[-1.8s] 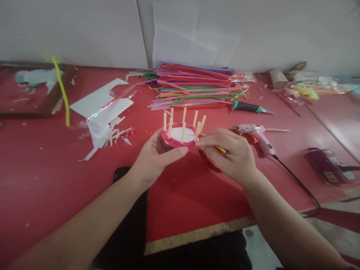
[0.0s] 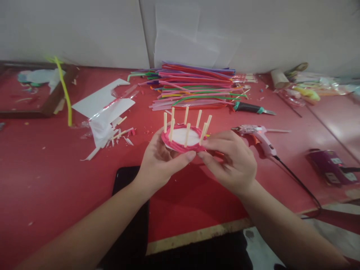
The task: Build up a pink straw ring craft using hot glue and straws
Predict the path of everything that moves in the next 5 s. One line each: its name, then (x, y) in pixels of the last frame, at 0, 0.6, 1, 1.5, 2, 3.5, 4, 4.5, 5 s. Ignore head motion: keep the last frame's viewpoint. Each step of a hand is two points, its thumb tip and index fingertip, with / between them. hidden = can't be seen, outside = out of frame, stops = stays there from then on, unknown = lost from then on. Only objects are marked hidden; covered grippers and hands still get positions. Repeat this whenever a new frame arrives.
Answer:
pink ring craft with wooden sticks: (184, 138) (184, 139) (181, 141) (184, 141) (188, 147) (194, 149) (195, 146) (204, 135) (200, 138)
left hand: (197, 152)/(181, 132) (196, 155)/(178, 127) (195, 169)/(167, 121) (192, 164)/(181, 130) (187, 169)/(190, 136) (184, 167)/(202, 144) (180, 162)/(186, 132) (163, 126)/(164, 127) (139, 114)/(145, 142)
right hand: (201, 152)/(200, 148) (199, 152)/(203, 149) (199, 157)/(201, 155) (204, 157)/(215, 153) (207, 161)/(221, 159) (214, 166)/(203, 149) (213, 161)/(204, 141) (227, 146)/(208, 134) (219, 156)/(211, 135)

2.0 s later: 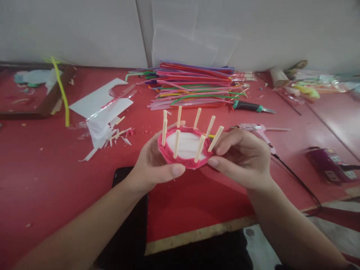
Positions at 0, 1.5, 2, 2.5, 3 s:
pink ring craft with wooden sticks: (186, 146) (191, 149) (192, 146) (201, 134) (197, 137)
left hand: (184, 169)/(187, 136) (181, 167)/(199, 144) (177, 162)/(183, 131) (161, 126)/(162, 127) (136, 114)/(143, 142)
right hand: (205, 161)/(219, 158) (211, 166)/(200, 148) (210, 161)/(202, 141) (224, 146)/(206, 134) (216, 155)/(208, 135)

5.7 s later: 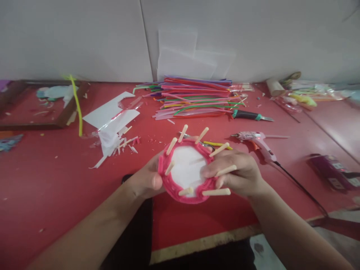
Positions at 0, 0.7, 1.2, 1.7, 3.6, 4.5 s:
pink ring craft with wooden sticks: (187, 169) (194, 159) (191, 169) (174, 137) (179, 142) (182, 143)
pink hot glue gun: (258, 143) (258, 143) (258, 143) (258, 143) (248, 172) (246, 174)
right hand: (214, 188)/(203, 179) (220, 180)/(212, 169) (217, 179)/(205, 167) (215, 177)/(213, 181) (236, 173)/(224, 171) (238, 172)/(230, 166)

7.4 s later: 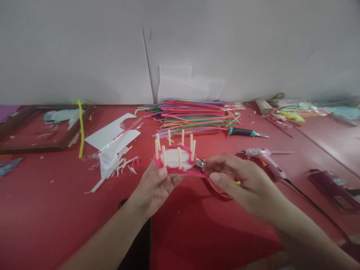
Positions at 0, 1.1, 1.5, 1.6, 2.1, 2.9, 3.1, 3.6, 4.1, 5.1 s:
pink ring craft with wooden sticks: (175, 159) (184, 171) (185, 173) (185, 172) (186, 172) (187, 168) (187, 169) (187, 170) (188, 172) (187, 178)
left hand: (169, 166)/(174, 158) (177, 175)/(189, 162) (174, 176)/(193, 165) (175, 177)/(194, 165) (174, 168)/(193, 160) (184, 183)/(190, 162) (195, 195)/(192, 164) (191, 196)/(191, 163) (192, 200)/(190, 161) (168, 168)/(186, 149)
right hand: (214, 171)/(209, 166) (203, 183)/(209, 187) (204, 184)/(209, 186) (203, 185)/(208, 184) (204, 185)/(202, 182) (203, 179)/(200, 179) (201, 184)/(197, 182) (206, 184)/(201, 186) (207, 186)/(202, 189) (209, 192)/(200, 196)

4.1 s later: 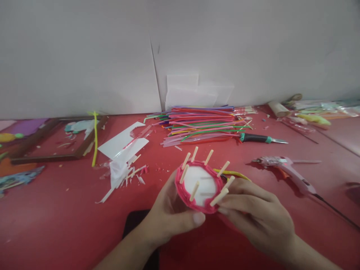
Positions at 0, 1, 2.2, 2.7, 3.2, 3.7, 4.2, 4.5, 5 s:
left hand: (205, 220)/(201, 173) (178, 182)/(195, 159) (182, 174)/(197, 163) (205, 224)/(209, 180) (195, 204)/(194, 164) (196, 204)/(185, 163) (206, 214)/(195, 166) (208, 221)/(186, 158) (209, 220)/(190, 164)
right hand: (222, 203)/(216, 206) (224, 209)/(214, 214) (219, 202)/(211, 205) (228, 194)/(217, 202) (228, 193)/(218, 199) (221, 193)/(220, 196) (218, 203)/(215, 205) (215, 211)/(210, 209) (219, 211)/(212, 209)

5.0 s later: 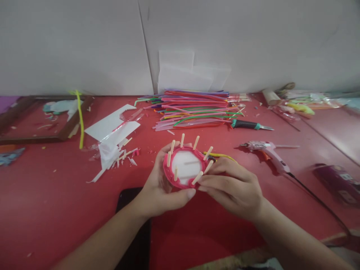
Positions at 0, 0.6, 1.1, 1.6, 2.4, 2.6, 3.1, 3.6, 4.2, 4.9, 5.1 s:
pink ring craft with wooden sticks: (186, 168) (186, 167) (187, 167) (186, 165) (191, 167) (189, 167) (189, 169) (185, 165) (175, 156) (166, 146) (163, 146)
left hand: (194, 193)/(179, 145) (194, 191)/(183, 142) (195, 191)/(184, 147) (195, 188)/(180, 145) (200, 192)/(186, 152) (199, 189)/(178, 146) (197, 191)/(175, 142) (196, 181)/(169, 139) (189, 171)/(153, 135) (170, 152)/(155, 141) (166, 149)/(154, 144)
right hand: (203, 185)/(198, 183) (205, 184)/(199, 184) (207, 183)/(200, 183) (205, 180)/(200, 176) (209, 173)/(204, 174) (206, 175)/(201, 175) (207, 176)/(201, 179) (205, 174)/(201, 169) (218, 175)/(214, 176) (233, 178)/(223, 166) (230, 174)/(227, 170)

